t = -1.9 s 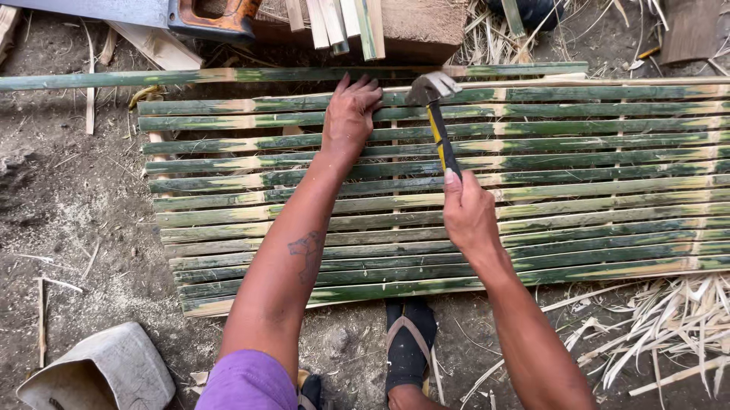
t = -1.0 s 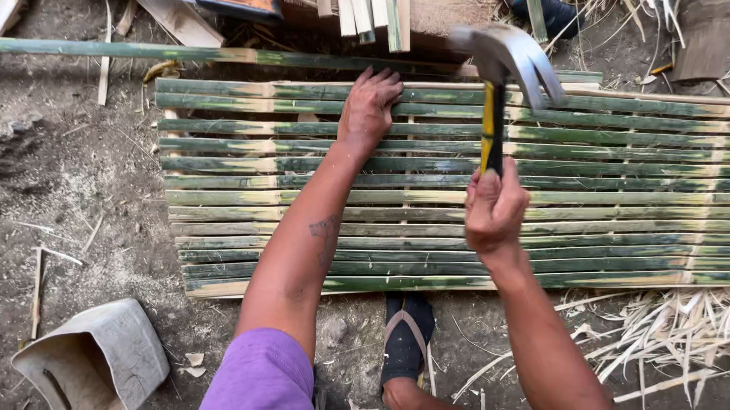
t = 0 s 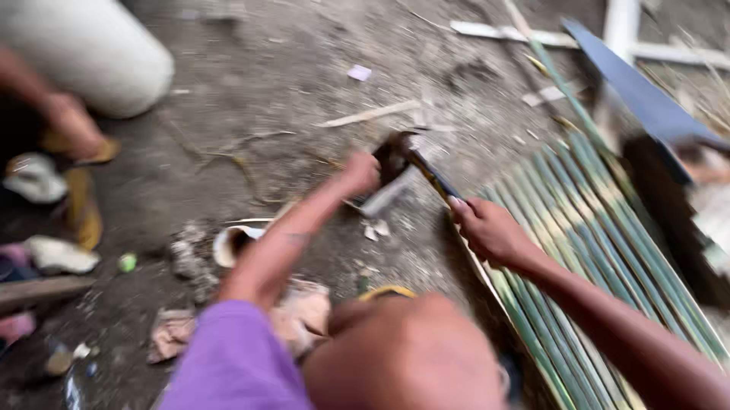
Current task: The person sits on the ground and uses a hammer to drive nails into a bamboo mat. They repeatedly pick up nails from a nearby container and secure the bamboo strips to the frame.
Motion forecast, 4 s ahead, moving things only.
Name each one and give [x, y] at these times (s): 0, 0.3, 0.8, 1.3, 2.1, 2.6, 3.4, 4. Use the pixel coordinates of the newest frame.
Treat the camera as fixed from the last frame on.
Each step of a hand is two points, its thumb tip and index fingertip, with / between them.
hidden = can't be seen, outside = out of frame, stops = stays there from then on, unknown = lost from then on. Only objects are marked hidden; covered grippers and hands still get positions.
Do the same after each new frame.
claw hammer with yellow and black handle: [427, 171] [377, 155] [390, 158] [547, 219] [595, 185] [611, 169] [594, 197] [589, 199]
left hand: [379, 176]/[379, 170] [372, 184]/[372, 184] [377, 178]/[370, 178] [478, 168]/[479, 165] [572, 141]/[572, 137] [570, 142]/[570, 137] [551, 139]/[544, 140] [580, 131]/[565, 137]
right hand: [453, 202]/[462, 227] [390, 182]/[392, 202] [403, 185]/[403, 205] [565, 245]/[566, 268] [590, 216]/[579, 231] [601, 200]/[586, 212] [584, 223]/[574, 238] [579, 224]/[568, 238]

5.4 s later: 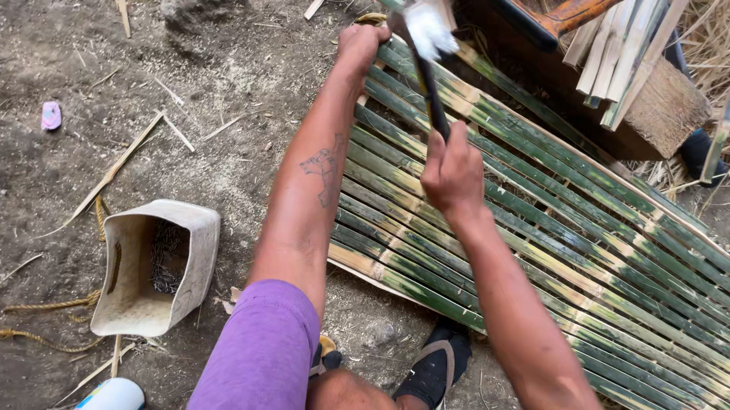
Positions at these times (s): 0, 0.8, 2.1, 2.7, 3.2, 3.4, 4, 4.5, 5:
claw hammer with yellow and black handle: [428, 80] [474, 74] [250, 246] [524, 209] [578, 216] [609, 234] [581, 228] [604, 219] [627, 227]
left hand: [396, 13]/[392, 30] [381, 33]/[374, 51] [188, 229]/[181, 217] [375, 240]/[372, 242] [548, 172]/[550, 167] [550, 173]/[553, 169] [529, 165]/[536, 158] stops
right hand: [432, 127]/[439, 141] [453, 132]/[452, 137] [292, 277]/[312, 270] [524, 257]/[518, 261] [567, 260]/[553, 266] [591, 281]/[571, 280] [568, 268]/[555, 274] [590, 264]/[579, 269] [596, 267]/[586, 266]

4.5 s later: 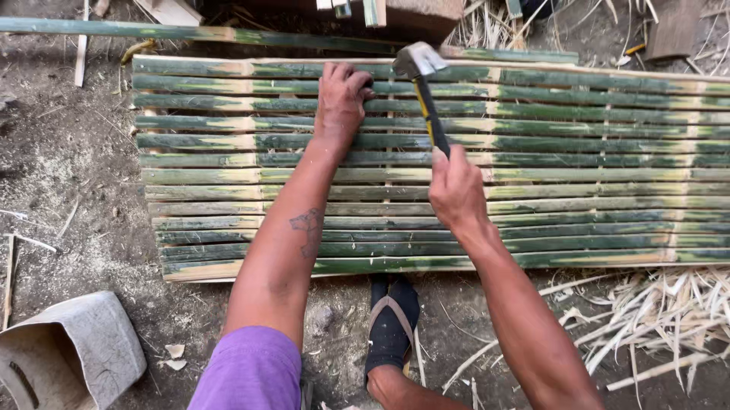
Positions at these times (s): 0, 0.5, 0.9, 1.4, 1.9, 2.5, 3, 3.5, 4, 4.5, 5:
claw hammer with yellow and black handle: [427, 105] [453, 99] [437, 103] [427, 65] [375, 103] [97, 291] [214, 220] [394, 139] [448, 124] [452, 82] [356, 195]
left hand: [369, 93]/[368, 79] [371, 90]/[368, 81] [372, 85]/[370, 74] [300, 116]/[304, 110] [122, 214]/[122, 198] [132, 314]/[131, 307] [89, 284]/[79, 295] [326, 85]/[329, 77] [369, 74]/[362, 73] [369, 72]/[360, 72] [223, 135]/[222, 132]
right hand: [437, 153]/[441, 162] [447, 153]/[449, 155] [442, 151]/[443, 159] [437, 110]/[436, 127] [406, 140]/[415, 164] [139, 302]/[175, 292] [257, 237]/[287, 239] [404, 179]/[410, 190] [445, 154]/[442, 172] [456, 126]/[448, 149] [382, 237]/[387, 251]

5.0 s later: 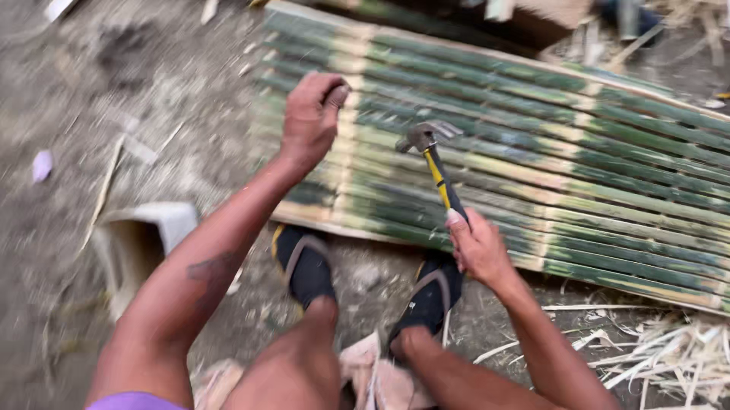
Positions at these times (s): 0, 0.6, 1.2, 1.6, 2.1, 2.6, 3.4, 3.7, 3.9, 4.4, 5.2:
claw hammer with yellow and black handle: [437, 173] [188, 240] [98, 366] [125, 359] [94, 332] [511, 142] [529, 171] [545, 192] [582, 221] outside [607, 372]
green bamboo slat mat: [519, 165] [519, 165] [519, 165] [519, 165] [519, 165] [519, 165] [516, 175] [537, 176] [557, 197] [579, 312] [586, 407]
left hand: [343, 89]/[342, 87] [144, 259]/[141, 254] [168, 363]/[175, 359] [151, 368]/[160, 361] [126, 373]/[131, 372] [241, 100]/[248, 103] [452, 50]/[441, 41] [462, 12]/[449, 11] [475, 23]/[455, 27] [464, 157]/[458, 150] [525, 219]/[529, 191]
right hand: [453, 216]/[451, 232] [242, 256]/[274, 237] [114, 374]/[128, 333] [143, 369]/[164, 331] [136, 344]/[169, 301] [559, 206]/[576, 226] [525, 206]/[511, 217] [543, 235]/[527, 241] [580, 279]/[563, 269] outside outside/[627, 389]

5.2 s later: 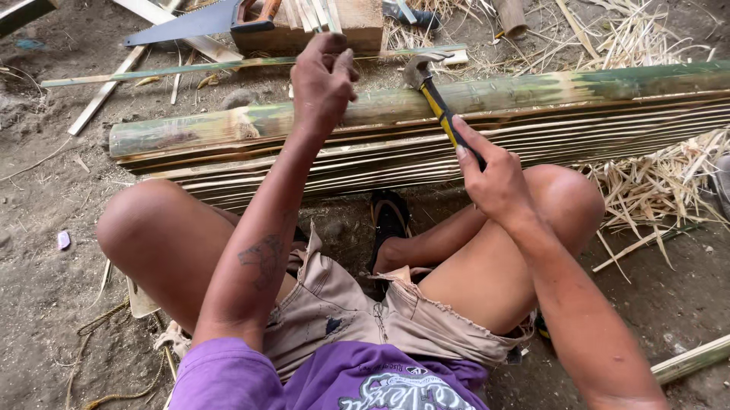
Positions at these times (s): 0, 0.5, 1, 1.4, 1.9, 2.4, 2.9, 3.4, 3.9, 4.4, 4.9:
claw hammer with yellow and black handle: [439, 109] [440, 108] [471, 81] [438, 82] [473, 62] [496, 60] [488, 59] [440, 86] [485, 51] [433, 48] [414, 47]
green bamboo slat mat: [445, 137] [445, 137] [445, 137] [441, 139] [442, 137] [444, 137] [443, 137] [437, 135] [429, 128] [433, 113] [413, 102]
left hand: [351, 54]/[348, 45] [392, 81]/[393, 82] [395, 83]/[392, 86] [396, 87]/[395, 85] [395, 88]/[396, 86] [397, 88]/[396, 83] [380, 139]/[351, 95] [382, 138]/[351, 96] [384, 130]/[350, 85] [379, 99]/[348, 55] [360, 66]/[331, 58]
right hand: [462, 149]/[458, 116] [456, 140]/[458, 106] [506, 155]/[507, 107] [469, 125]/[460, 76] [496, 105]/[489, 50] [502, 125]/[497, 79] [486, 112]/[474, 69] [470, 116]/[455, 70] [493, 91]/[488, 49] [470, 79]/[459, 50] [430, 69]/[426, 46]

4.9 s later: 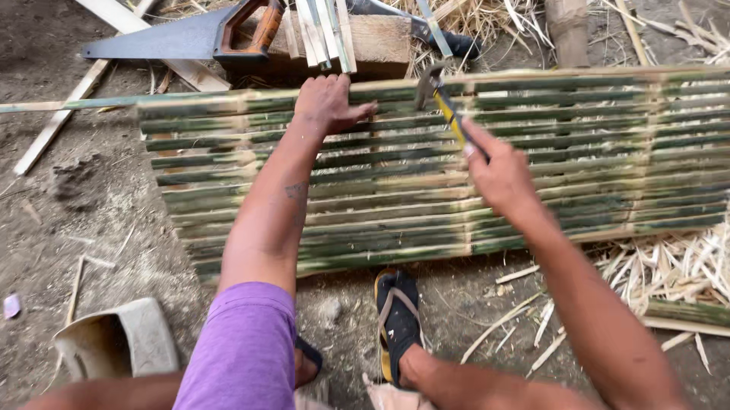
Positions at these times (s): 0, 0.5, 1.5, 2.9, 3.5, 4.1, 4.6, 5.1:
claw hammer with yellow and black handle: [449, 114] [412, 147] [136, 310] [406, 154] [401, 155] [407, 145] [392, 151] [318, 167]
green bamboo slat mat: [439, 171] [432, 175] [418, 173] stops
left hand: [375, 111]/[339, 94] [353, 144]/[338, 105] [154, 295]/[149, 289] [368, 137]/[367, 134] [368, 141]/[366, 134] [359, 141]/[357, 131] [361, 136]/[360, 128] [170, 215]/[178, 211]
right hand: [467, 146]/[466, 115] [425, 178]/[423, 152] [186, 301]/[152, 298] [418, 184]/[418, 193] [410, 188]/[416, 195] [402, 176]/[406, 186] [402, 183]/[408, 190] [340, 193]/[352, 199]

